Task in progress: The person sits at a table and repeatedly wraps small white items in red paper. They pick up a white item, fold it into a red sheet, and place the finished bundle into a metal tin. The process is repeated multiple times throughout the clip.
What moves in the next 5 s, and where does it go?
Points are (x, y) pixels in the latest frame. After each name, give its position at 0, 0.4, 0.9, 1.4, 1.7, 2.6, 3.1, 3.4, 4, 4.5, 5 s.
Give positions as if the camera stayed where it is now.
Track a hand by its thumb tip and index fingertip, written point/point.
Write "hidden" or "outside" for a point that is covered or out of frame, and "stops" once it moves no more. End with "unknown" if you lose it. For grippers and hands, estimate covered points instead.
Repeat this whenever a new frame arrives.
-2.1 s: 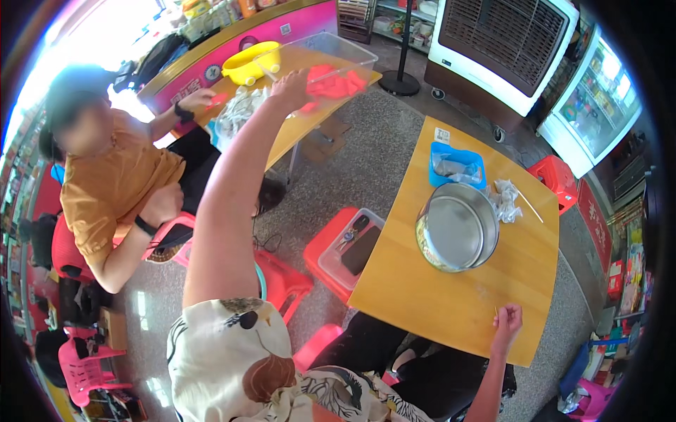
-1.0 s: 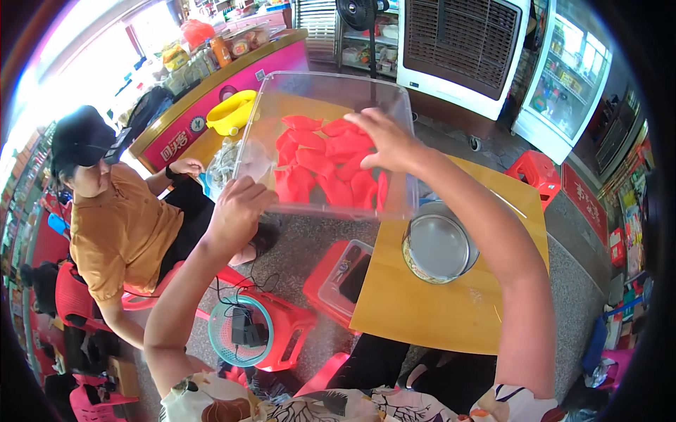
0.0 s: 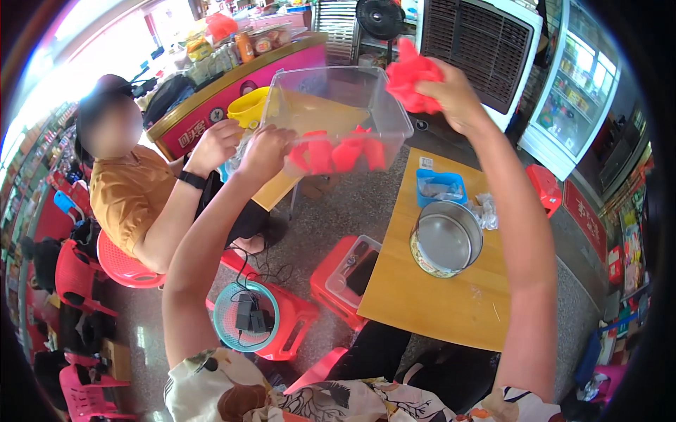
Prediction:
clear plastic bin: (334, 118) (322, 114) (318, 113) (334, 112) (324, 117) stops
bunch of red wrappers: (412, 80) (471, 222) (443, 241) (449, 244) stops
small white sachet: hidden hidden hidden (491, 214) (502, 217) (423, 305) (425, 304) (425, 299) (427, 321) (423, 314) (430, 316)
left hand: (286, 148)/(293, 144) (295, 126)/(294, 128) (292, 123)/(294, 121) (330, 147)/(343, 128) (341, 202)/(357, 181) (412, 306)/(415, 294) (410, 298)/(409, 293) (410, 291)/(409, 291) (413, 316)/(411, 314) (410, 301)/(403, 301) (414, 323)/(421, 312)
right hand: (417, 92)/(410, 71) (473, 228)/(470, 215) (448, 249)/(449, 231) (498, 223)/(501, 219) (513, 212)/(512, 215) (433, 326)/(445, 306) (434, 309)/(441, 302) (441, 305)/(447, 302) (444, 326)/(446, 324) (440, 311)/(444, 314) (440, 311)/(447, 306)

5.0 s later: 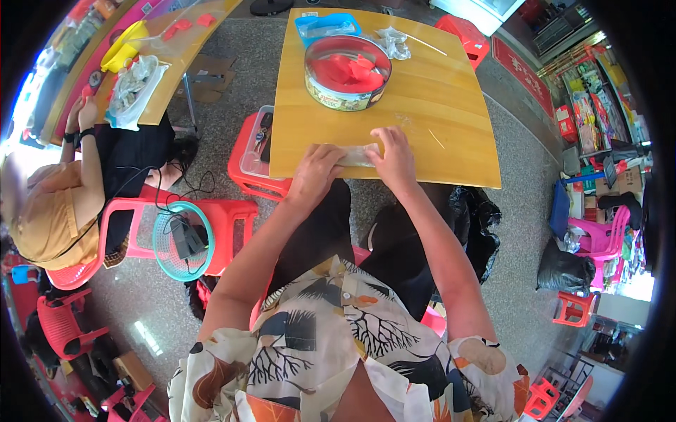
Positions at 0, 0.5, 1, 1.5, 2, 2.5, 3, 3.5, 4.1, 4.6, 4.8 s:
small white sachet: (356, 156) (345, 161) (384, 165) (411, 165) (402, 118) (391, 143) (378, 156) (382, 144) (367, 165) (360, 173) (370, 167)
single red wrapper: hidden hidden hidden hidden (364, 106) (370, 157) (357, 170) (344, 163) (349, 164) (351, 151) (355, 165)
left hand: (340, 169)/(343, 154) (335, 169)/(341, 155) (364, 149)/(366, 144) (352, 61)/(352, 57) (366, 94)/(362, 94) (359, 145)/(357, 148) (358, 153)/(358, 159) (339, 154)/(336, 157) (340, 152)/(341, 156) (340, 155)/(340, 153) (343, 162)/(343, 159)
right hand: (367, 148)/(372, 141) (350, 164)/(353, 155) (381, 163)/(378, 160) (416, 161)/(406, 155) (407, 117)/(397, 106) (395, 139)/(391, 132) (377, 154)/(372, 147) (380, 142)/(379, 134) (367, 164)/(367, 156) (364, 179)/(361, 161) (369, 171)/(367, 160)

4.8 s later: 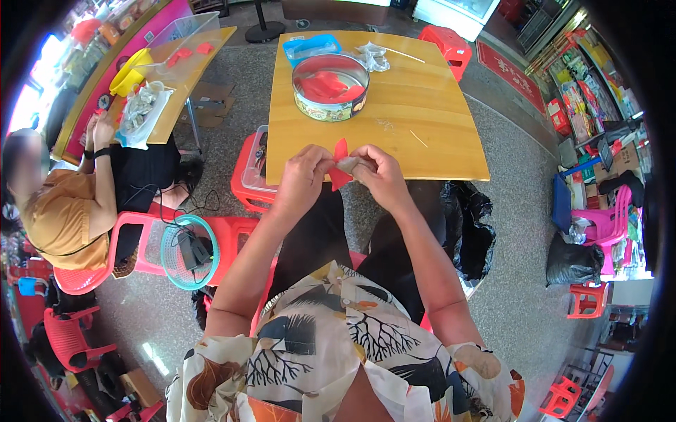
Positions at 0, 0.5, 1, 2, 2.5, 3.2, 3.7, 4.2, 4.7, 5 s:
small white sachet: (353, 166) (355, 163) (364, 189) (355, 185) (356, 191) (355, 189) (356, 192) (354, 184) (355, 186) (351, 197)
single red wrapper: (339, 165) (345, 156) (342, 155) (343, 157) (338, 173) (340, 169) (352, 165) (344, 159) (351, 158) (341, 174)
left hand: (327, 162)/(327, 160) (341, 163)/(340, 159) (335, 159)/(332, 156) (330, 171)/(333, 159) (331, 174)/(332, 166) (333, 167)/(332, 161) (333, 168)/(334, 162) (330, 171)/(329, 170) (336, 170)/(330, 170) (338, 191)/(334, 191)
right hand: (352, 168)/(349, 159) (351, 164)/(353, 153) (343, 170)/(344, 163) (345, 167)/(343, 164) (349, 178)/(342, 175) (348, 176)/(345, 172) (345, 168)/(347, 167) (352, 164)/(349, 165) (349, 169)/(349, 168) (346, 173)/(346, 174)

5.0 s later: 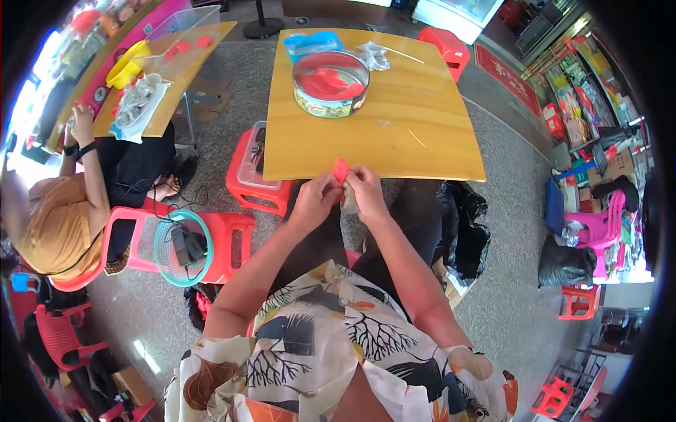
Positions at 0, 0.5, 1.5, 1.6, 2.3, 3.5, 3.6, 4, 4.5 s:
small white sachet: (350, 196) (373, 207) (370, 189) (369, 186) hidden (353, 171) (358, 163) stops
single red wrapper: (340, 173) (355, 194) (354, 183) (352, 179) (362, 178) (338, 155) (340, 158) (348, 163) (341, 153)
left hand: (337, 190)/(333, 190) (354, 199)/(353, 196) (349, 177)/(352, 175) (349, 176)/(352, 174) (362, 184)/(362, 169) (340, 156)/(343, 153) (340, 156)/(343, 154) (347, 151)/(350, 148) (348, 169)/(340, 158)
right hand: (346, 172)/(345, 174) (363, 207)/(355, 200) (365, 180)/(369, 173) (365, 179)/(368, 172) (364, 180)/(365, 168) (357, 170)/(356, 157) (359, 168)/(358, 157) (355, 162)/(356, 157) (350, 161)/(348, 156)

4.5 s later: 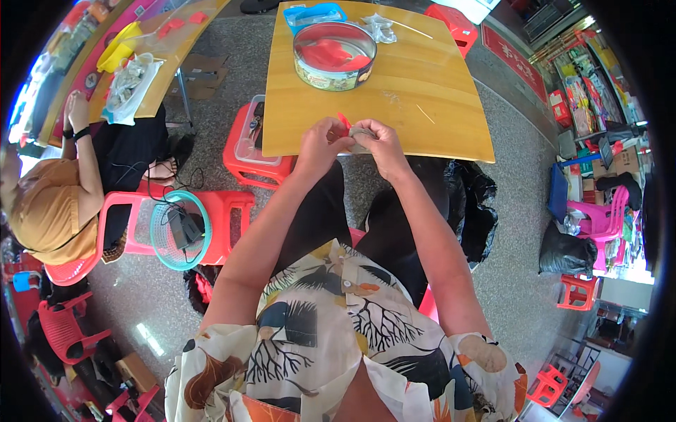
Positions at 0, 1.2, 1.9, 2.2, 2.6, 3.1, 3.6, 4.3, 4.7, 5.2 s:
single red wrapper: (344, 126) (340, 126) (337, 131) (340, 131) (344, 122) (346, 126) (351, 130) (355, 121) (367, 128) (365, 140)
left hand: (352, 142)/(343, 131) (345, 134)/(342, 134) (341, 136)/(339, 137) (341, 132)/(338, 133) (344, 125)/(342, 126) (346, 125)/(346, 128) (344, 128)/(341, 131) (353, 129)/(348, 131) (362, 133)/(357, 135) (357, 131)/(352, 134)
right hand: (354, 134)/(352, 129) (357, 131)/(359, 126) (348, 134)/(351, 130) (346, 140)/(350, 134) (346, 125)/(351, 116) (354, 130)/(353, 114) (351, 129)/(357, 119) (362, 130)/(358, 114) (369, 139)/(363, 123) (373, 136)/(366, 124)

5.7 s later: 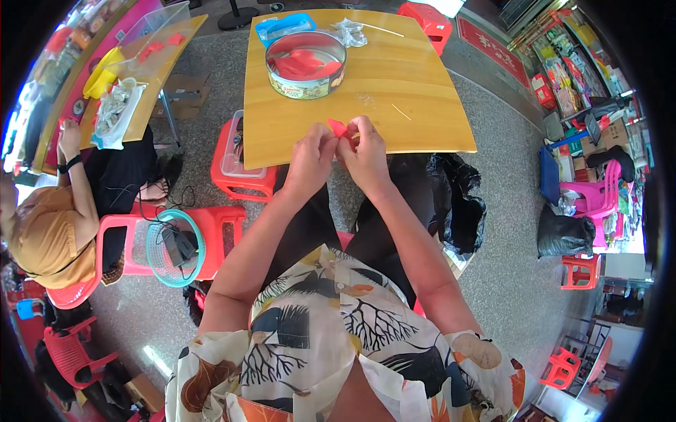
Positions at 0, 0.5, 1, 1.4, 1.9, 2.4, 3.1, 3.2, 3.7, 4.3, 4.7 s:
single red wrapper: (339, 131) (333, 148) (334, 155) (331, 148) (333, 150) (332, 145) (331, 133) (331, 135) (338, 145) (338, 162) (341, 154)
left hand: (334, 141)/(329, 141) (333, 156)/(325, 145) (328, 156)/(325, 147) (333, 147)/(325, 129) (319, 141)/(324, 127) (322, 136)/(322, 126) (324, 128)/(328, 121) (326, 129)/(329, 123) (335, 160)/(333, 140) (340, 168)/(330, 157) (347, 169)/(344, 162)
right hand: (343, 138)/(349, 128) (337, 144)/(339, 148) (343, 146)/(345, 144) (337, 146)/(340, 138) (342, 160)/(342, 146) (338, 155)/(340, 142) (336, 148)/(333, 137) (340, 145)/(338, 135) (351, 136)/(351, 134) (345, 136)/(346, 143) (342, 148)/(342, 138)

